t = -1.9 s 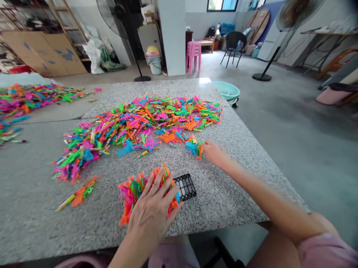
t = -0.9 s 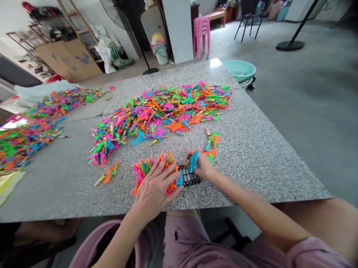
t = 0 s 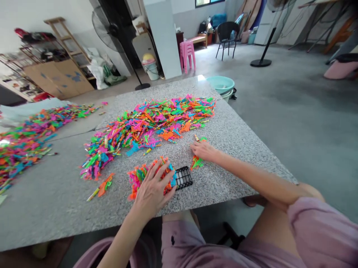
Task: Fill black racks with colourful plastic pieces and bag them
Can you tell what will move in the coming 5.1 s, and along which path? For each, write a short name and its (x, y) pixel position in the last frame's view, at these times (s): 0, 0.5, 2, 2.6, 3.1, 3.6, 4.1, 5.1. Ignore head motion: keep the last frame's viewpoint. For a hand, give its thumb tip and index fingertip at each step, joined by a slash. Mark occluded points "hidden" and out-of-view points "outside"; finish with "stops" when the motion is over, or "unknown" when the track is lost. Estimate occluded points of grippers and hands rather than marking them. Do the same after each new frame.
green and orange plastic pieces: (197, 162) (194, 173) hidden hidden hidden hidden hidden hidden
orange and green plastic pieces: (200, 141) (200, 141) (200, 149) (177, 168) hidden hidden hidden hidden
green and pink plastic pieces: hidden hidden hidden hidden (197, 122) (202, 132) (196, 171) hidden
left hand: (172, 185)/(175, 172) (173, 186)/(176, 172) (178, 185)/(178, 172) (177, 183)/(179, 170) (174, 182)/(177, 170) (176, 185)/(177, 169) (178, 184)/(181, 170) (184, 185)/(183, 171)
right hand: (197, 152)/(195, 157) (186, 187)/(186, 184) (202, 151)/(200, 150) (178, 171)/(174, 168) (201, 130)/(196, 122) (212, 133)/(209, 134) (190, 184)/(190, 183) (193, 152)/(188, 150)

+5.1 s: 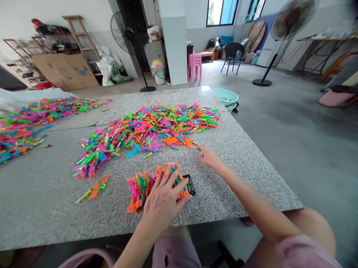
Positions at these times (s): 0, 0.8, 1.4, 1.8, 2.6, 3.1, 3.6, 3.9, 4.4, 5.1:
orange plastic pieces: (190, 143) (191, 173) hidden hidden hidden hidden hidden hidden hidden hidden
orange and blue plastic pieces: hidden hidden (180, 139) (192, 148) (207, 184) (201, 187) (188, 193) (187, 192) hidden hidden
orange plastic pieces: hidden hidden hidden hidden hidden hidden hidden (169, 143) (169, 143) (200, 158)
left hand: (189, 196)/(188, 181) (182, 199)/(184, 188) (179, 199)/(187, 185) (178, 198)/(187, 186) (182, 197)/(188, 186) (182, 198)/(188, 186) (182, 198)/(187, 181) (182, 198)/(187, 179) (182, 206)/(188, 180) (191, 199)/(190, 188)
right hand: (198, 161)/(193, 158) (185, 182)/(184, 176) (182, 170)/(177, 162) (193, 155)/(193, 153) (199, 189)/(198, 183) (191, 199)/(191, 196) (189, 201)/(187, 195) (189, 201)/(185, 195) unknown

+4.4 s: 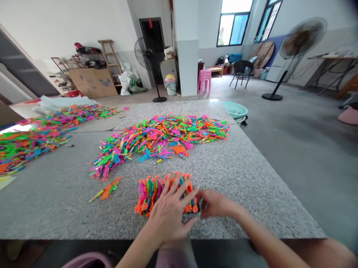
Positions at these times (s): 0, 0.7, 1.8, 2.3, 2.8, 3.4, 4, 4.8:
orange plastic pieces: (180, 150) (210, 167) hidden hidden hidden hidden hidden hidden
orange and pink plastic pieces: hidden (183, 150) (183, 150) (188, 157) (195, 174) (207, 202) hidden hidden
left hand: (190, 213)/(197, 187) (198, 208)/(198, 196) (195, 204)/(198, 192) (194, 203)/(198, 194) (196, 204)/(199, 193) (196, 203)/(199, 192) (194, 205)/(201, 189) (198, 202)/(200, 190)

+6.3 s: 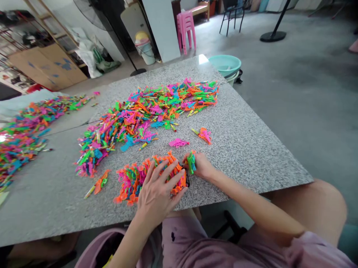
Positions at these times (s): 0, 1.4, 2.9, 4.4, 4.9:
black plastic rack: (153, 179) (153, 179) (153, 179) (201, 178) (225, 187)
green and blue plastic pieces: (191, 163) (182, 162) (182, 162) (208, 189) hidden
pink plastic piece: (178, 143) (177, 145) (229, 207) (198, 141) (198, 141)
left hand: (183, 185)/(185, 173) (188, 204)/(188, 182) (238, 225)/(243, 229) unknown
right hand: (185, 167)/(182, 165) (182, 152)/(181, 151) (250, 227)/(247, 221) (213, 214)/(210, 182) outside

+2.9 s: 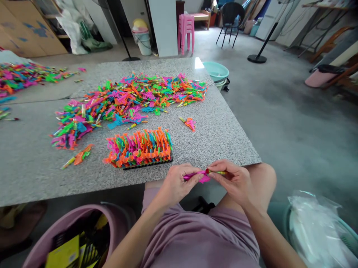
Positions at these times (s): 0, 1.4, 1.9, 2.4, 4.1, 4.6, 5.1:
black plastic rack: (141, 150) (181, 140) (197, 144) (214, 149) (178, 164) (187, 197) (193, 208)
clear plastic bag: hidden hidden (348, 231) outside (157, 126) (170, 150) (186, 174)
green and blue plastic pieces: (169, 140) (186, 159) hidden hidden hidden hidden hidden
pink plastic piece: (200, 176) (183, 129) stops
right hand: (210, 175)/(209, 172) (187, 173)/(188, 154) (317, 243)/(337, 255) outside/(353, 243) unknown

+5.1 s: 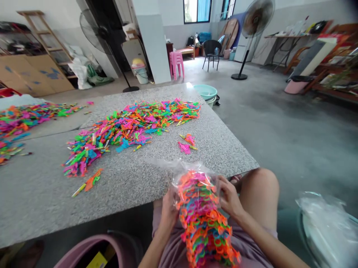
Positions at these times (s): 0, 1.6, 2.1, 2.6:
black plastic rack: (204, 220) (203, 212) (336, 217) outside
clear plastic bag: (193, 186) (198, 196) (349, 200) hidden
left hand: (180, 189)/(181, 191) (185, 238)/(192, 243) unknown
right hand: (213, 191)/(216, 196) (239, 234)/(234, 236) outside unknown

